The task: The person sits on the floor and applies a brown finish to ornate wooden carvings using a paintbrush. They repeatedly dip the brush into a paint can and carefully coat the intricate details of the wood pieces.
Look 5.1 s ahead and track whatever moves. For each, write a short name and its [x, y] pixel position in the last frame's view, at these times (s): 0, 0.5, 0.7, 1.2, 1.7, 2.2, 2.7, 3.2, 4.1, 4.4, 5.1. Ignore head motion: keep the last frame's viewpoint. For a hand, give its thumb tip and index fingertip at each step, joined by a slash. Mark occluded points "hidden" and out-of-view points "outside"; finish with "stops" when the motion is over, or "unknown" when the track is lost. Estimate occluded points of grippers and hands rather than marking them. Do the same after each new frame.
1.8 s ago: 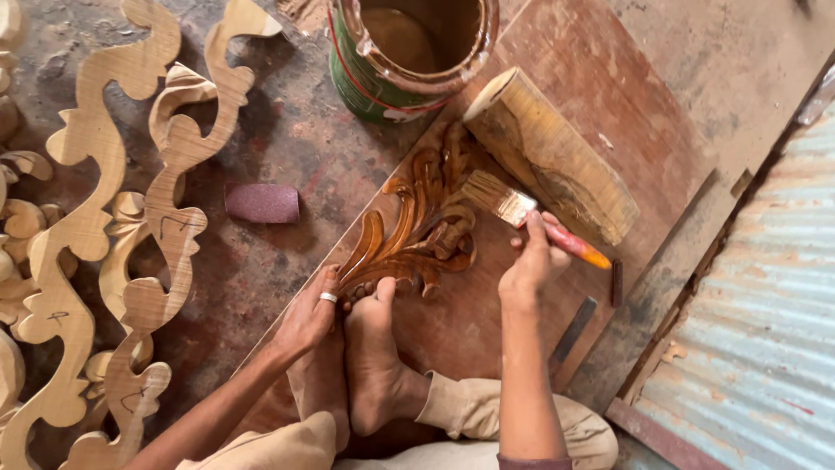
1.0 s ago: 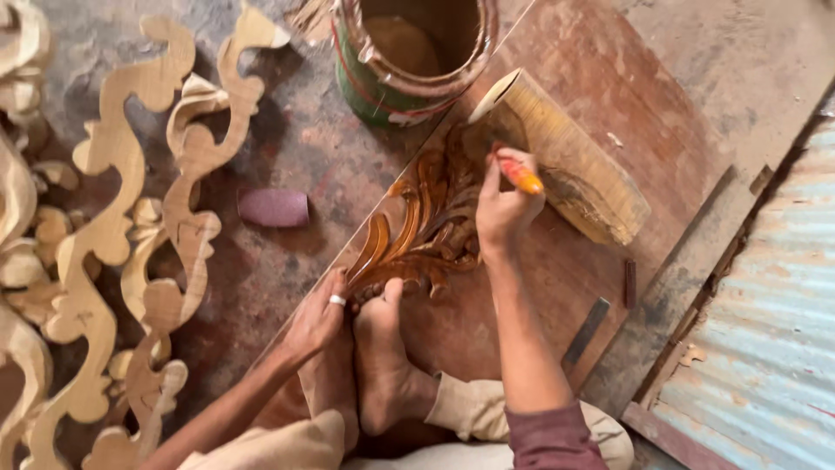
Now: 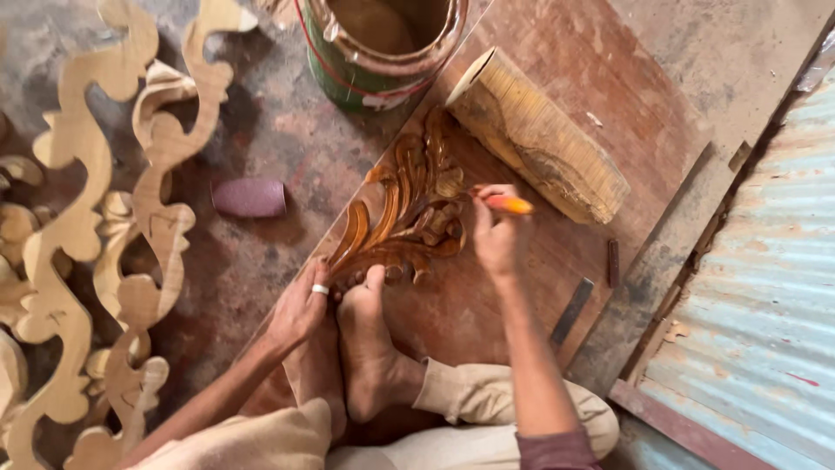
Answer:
paintbrush with red and orange handle: [485, 196] [477, 192] [473, 189] [457, 234] [444, 234] [443, 265] [472, 248] [487, 200] [515, 186] [517, 231] [488, 252]
right hand: [483, 193]/[488, 192] [469, 196]/[474, 194] [474, 192]/[474, 194] [458, 233]/[463, 232] [441, 238]/[443, 235] [445, 264]/[449, 262] [470, 249]/[477, 250] [492, 201]/[494, 200] [500, 176]/[505, 178] [499, 222]/[503, 223] [484, 252]/[488, 252]

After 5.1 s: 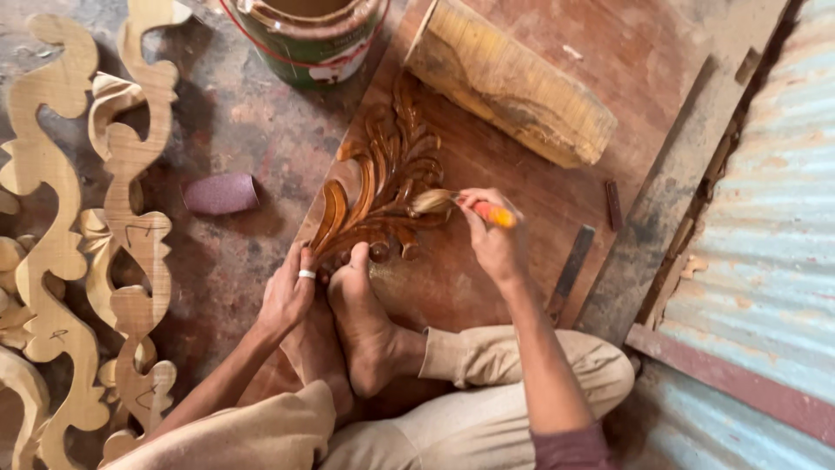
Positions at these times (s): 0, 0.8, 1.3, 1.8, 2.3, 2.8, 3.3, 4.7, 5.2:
paintbrush with red and orange handle: [467, 204] [456, 234] [468, 242] [531, 236] [488, 189] [525, 251] [432, 249] [488, 330] [432, 293]
brown varnished leaf carving: [388, 183] [384, 179] [400, 180] [407, 191] [408, 191] [382, 192] [375, 193] [375, 185] [377, 155]
left hand: [307, 250]/[312, 246] [313, 247]/[327, 251] [368, 268]/[371, 250] [386, 284]/[381, 259] [386, 294]/[375, 257] [343, 280]/[336, 248] [332, 285]/[335, 237] [296, 233]/[310, 257] [297, 224]/[306, 263]
right hand: [463, 205]/[466, 204] [451, 233]/[452, 232] [460, 238]/[465, 239] [514, 226]/[521, 229] [476, 183]/[480, 180] [512, 246]/[521, 247] [418, 247]/[422, 242] [469, 322]/[487, 325] [428, 298]/[437, 306]

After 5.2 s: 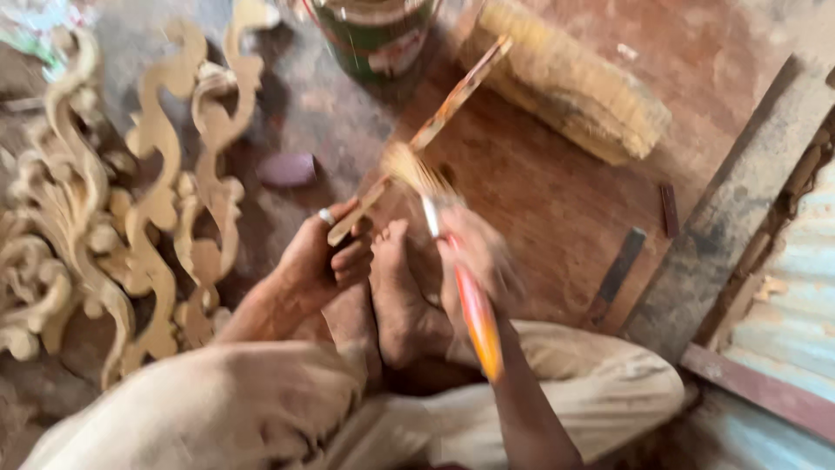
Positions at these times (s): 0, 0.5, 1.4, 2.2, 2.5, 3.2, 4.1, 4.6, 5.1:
paintbrush with red and orange handle: [455, 261] [467, 270] [434, 293] [459, 262] [420, 293] [552, 251] [524, 252] [600, 336] [492, 251]
brown varnished leaf carving: [424, 141] [417, 140] [425, 142] [428, 150] [429, 156] [421, 151] [434, 157] [362, 206] [380, 203]
left hand: [350, 201]/[353, 234] [345, 195]/[334, 238] [345, 197]/[333, 237] [339, 205]/[327, 247] [341, 205]/[335, 244] [334, 204]/[320, 244] [340, 204]/[334, 247] [400, 218]/[384, 252] [434, 212]/[431, 245]
right hand: [451, 266]/[459, 273] [451, 261]/[463, 265] [427, 303]/[441, 303] [458, 265]/[469, 276] [420, 293]/[424, 298] [530, 236]/[556, 238] [503, 241]/[518, 239] [583, 322]/[613, 334] [474, 240]/[481, 238]

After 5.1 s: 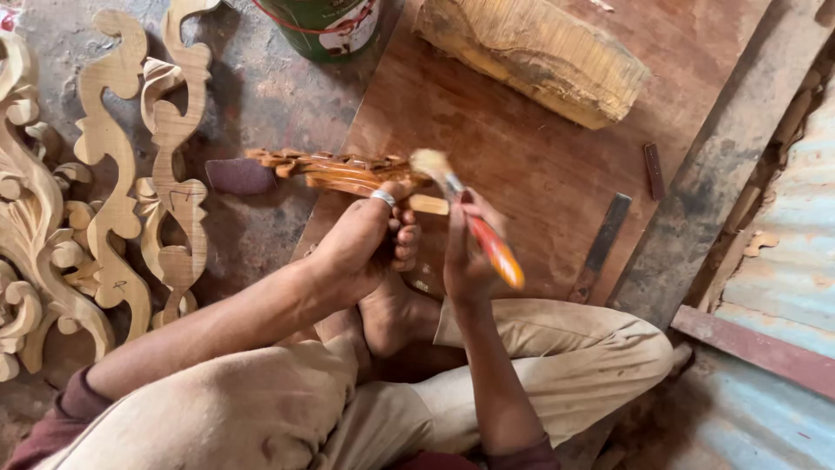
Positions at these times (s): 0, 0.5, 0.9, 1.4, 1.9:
paintbrush with red and orange handle: [470, 217] [478, 232] [480, 217] [550, 252] [548, 312]
brown varnished leaf carving: [342, 175] [342, 168] [346, 166] [339, 161] [327, 164]
left hand: [401, 180]/[401, 215] [387, 169]/[388, 206] stops
right hand: [450, 207]/[457, 204] [461, 219]/[470, 215] [472, 204]/[476, 201] [549, 269]/[570, 270] [536, 298]/[578, 304]

